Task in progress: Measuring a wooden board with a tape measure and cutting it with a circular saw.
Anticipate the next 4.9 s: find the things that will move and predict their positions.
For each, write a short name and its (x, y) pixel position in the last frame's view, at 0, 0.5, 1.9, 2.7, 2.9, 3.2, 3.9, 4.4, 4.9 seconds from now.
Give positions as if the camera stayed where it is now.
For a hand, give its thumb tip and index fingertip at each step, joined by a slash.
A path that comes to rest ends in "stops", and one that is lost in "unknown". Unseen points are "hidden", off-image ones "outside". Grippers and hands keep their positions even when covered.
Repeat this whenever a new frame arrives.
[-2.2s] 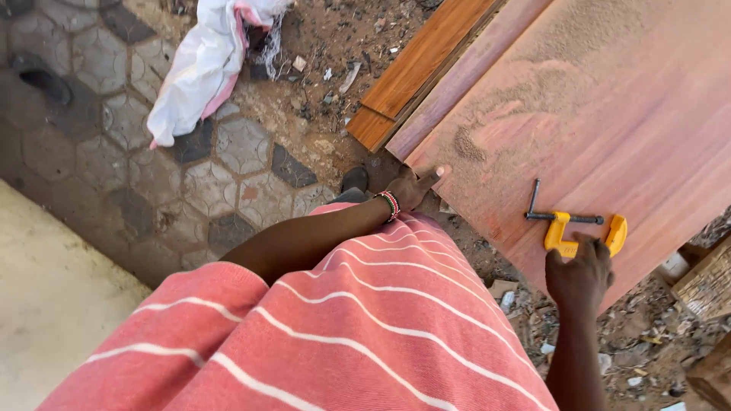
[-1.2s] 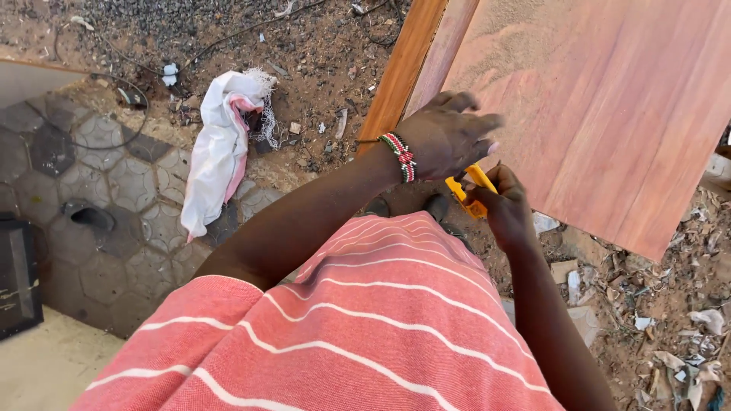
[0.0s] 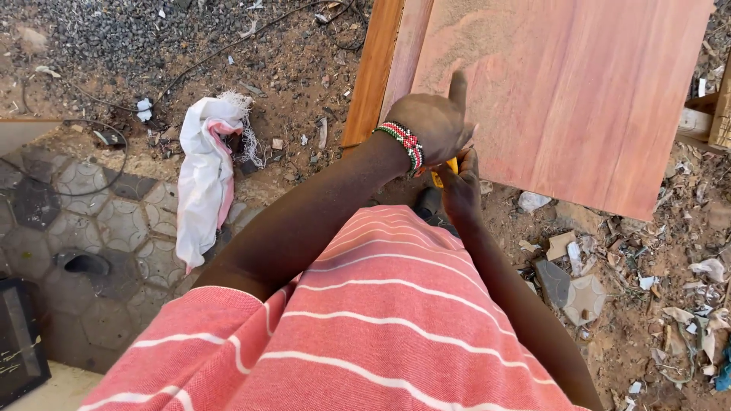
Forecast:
yellow C-clamp: (445, 169) (440, 168) (439, 158) (425, 146) (422, 143) (422, 143) hidden hidden hidden
left hand: (474, 132)/(461, 77) (472, 138)/(475, 89) (444, 149)/(449, 147) (474, 149)/(482, 139) (473, 191)/(497, 148) (302, 157)/(312, 154) outside outside outside
right hand: (436, 160)/(446, 158) (436, 165)/(440, 156) (415, 180)/(415, 181) (416, 194)/(422, 186) (445, 213)/(457, 205) (432, 174)/(453, 187) outside outside outside

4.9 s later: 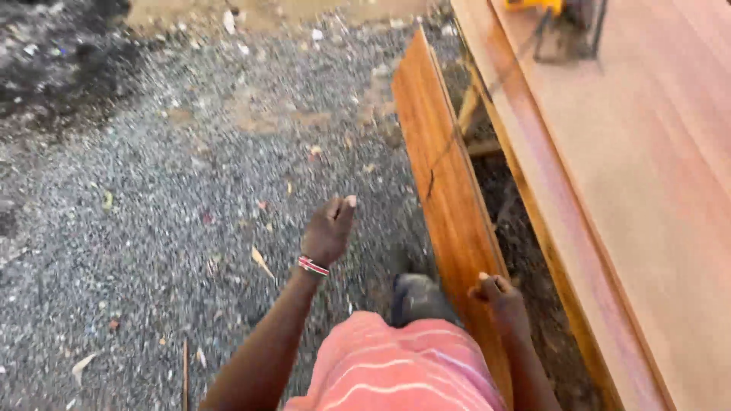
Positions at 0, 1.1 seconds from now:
left hand: (356, 191)/(351, 214) outside
right hand: (480, 269)/(475, 281) outside/(424, 10)

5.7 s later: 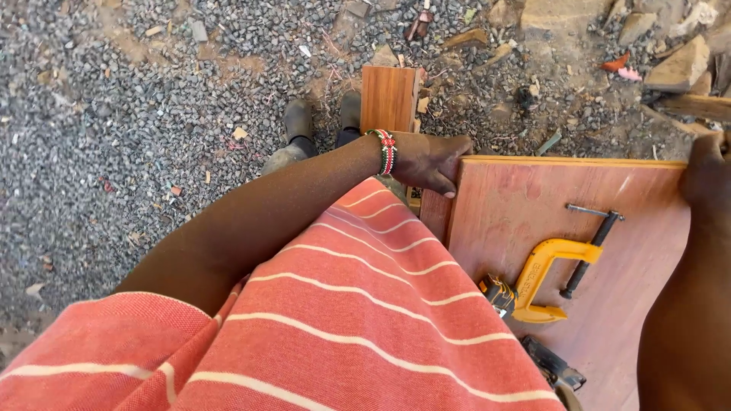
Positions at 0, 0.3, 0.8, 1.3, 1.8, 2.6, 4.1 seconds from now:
yellow C-clamp: (554, 268) (554, 268) (560, 275) (617, 175) (603, 144) stops
large reddish plywood board: (583, 285) (616, 319) stops
dark pencil: hidden (675, 180) (691, 174) (717, 166) outside hidden outside
left hand: (452, 198)/(458, 166) (457, 197)/(464, 163) (453, 189)/(454, 149) (539, 191)/(581, 124) (544, 134)/(557, 103) (537, 126)/(547, 109) (544, 136)/(549, 117)
right hand: (707, 133)/(710, 158) (650, 185)/(664, 164) (611, 222)/(616, 215) (710, 199)/(682, 189) (687, 163)/(653, 146) (637, 230)/(618, 213) (644, 224)/outside

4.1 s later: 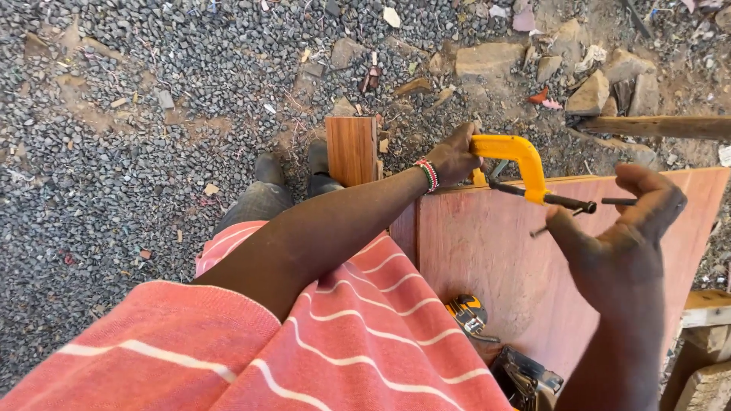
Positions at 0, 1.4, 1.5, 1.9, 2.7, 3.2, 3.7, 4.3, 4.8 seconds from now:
yellow C-clamp: (516, 160) (523, 190) (522, 191) (521, 195) (520, 189) (512, 185) (507, 173) stops
dark pencil: (623, 202) (615, 263) (602, 271) (622, 200) hidden hidden hidden hidden hidden
left hand: (481, 157)/(482, 141) (486, 179)/(491, 164) (485, 179)/(491, 165) (486, 180)/(492, 167) (486, 181)/(491, 167) (484, 176)/(488, 163) (476, 180)/(476, 159) (399, 159)/(399, 148) (387, 300)/(401, 288)
right hand: (557, 217)/(619, 178) (581, 299)/(602, 210) (586, 297)/(597, 209) (554, 222)/(648, 150) (561, 273)/(634, 169) (505, 235)/(540, 245) (504, 203)/(523, 199) (595, 176)/(644, 174) (429, 305)/(448, 298)

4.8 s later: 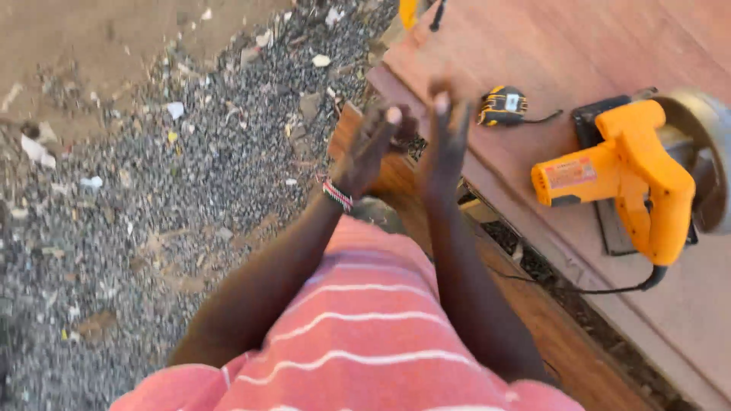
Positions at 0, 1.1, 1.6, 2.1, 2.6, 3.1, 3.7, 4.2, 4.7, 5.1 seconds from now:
orange circular saw: (640, 177) (603, 204) outside outside outside outside outside outside outside outside
left hand: (394, 111)/(409, 115) (465, 376)/(463, 396) outside outside outside outside outside outside outside outside
right hand: (442, 110)/(445, 90) outside outside outside outside outside outside outside outside outside

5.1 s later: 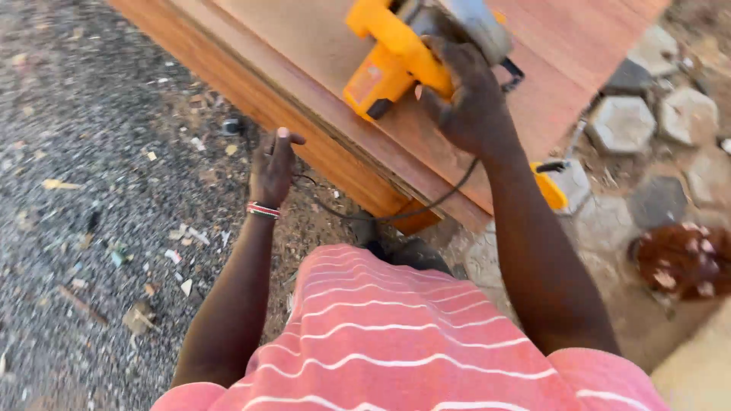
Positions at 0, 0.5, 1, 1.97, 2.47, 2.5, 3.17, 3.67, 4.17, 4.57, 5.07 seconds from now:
yellow C-clamp: (548, 183) (535, 184) (532, 196) (543, 168) (543, 168) (543, 168) (543, 168) (543, 168) (543, 168) (536, 170) (534, 192)
orange circular saw: (417, 48) (483, 105) stops
large reddish plywood board: (537, 74) (537, 74) (537, 74) (530, 126) (518, 122) (518, 122) (517, 123) (520, 129) (551, 127) stops
left hand: (282, 136)/(303, 150) (445, 188)/(440, 204) (474, 200)/(481, 185) (429, 224)/(455, 207) (440, 214)/(454, 191) (447, 210)/(454, 188) (432, 221)/(458, 197) (443, 221)/(461, 200) (438, 223)/(463, 202) (436, 223)/(456, 198) (466, 210)/(442, 227)
right hand: (422, 94)/(428, 59) (556, 156)/(583, 132) (563, 208)/(533, 213) (621, 40)/(590, 44) unknown

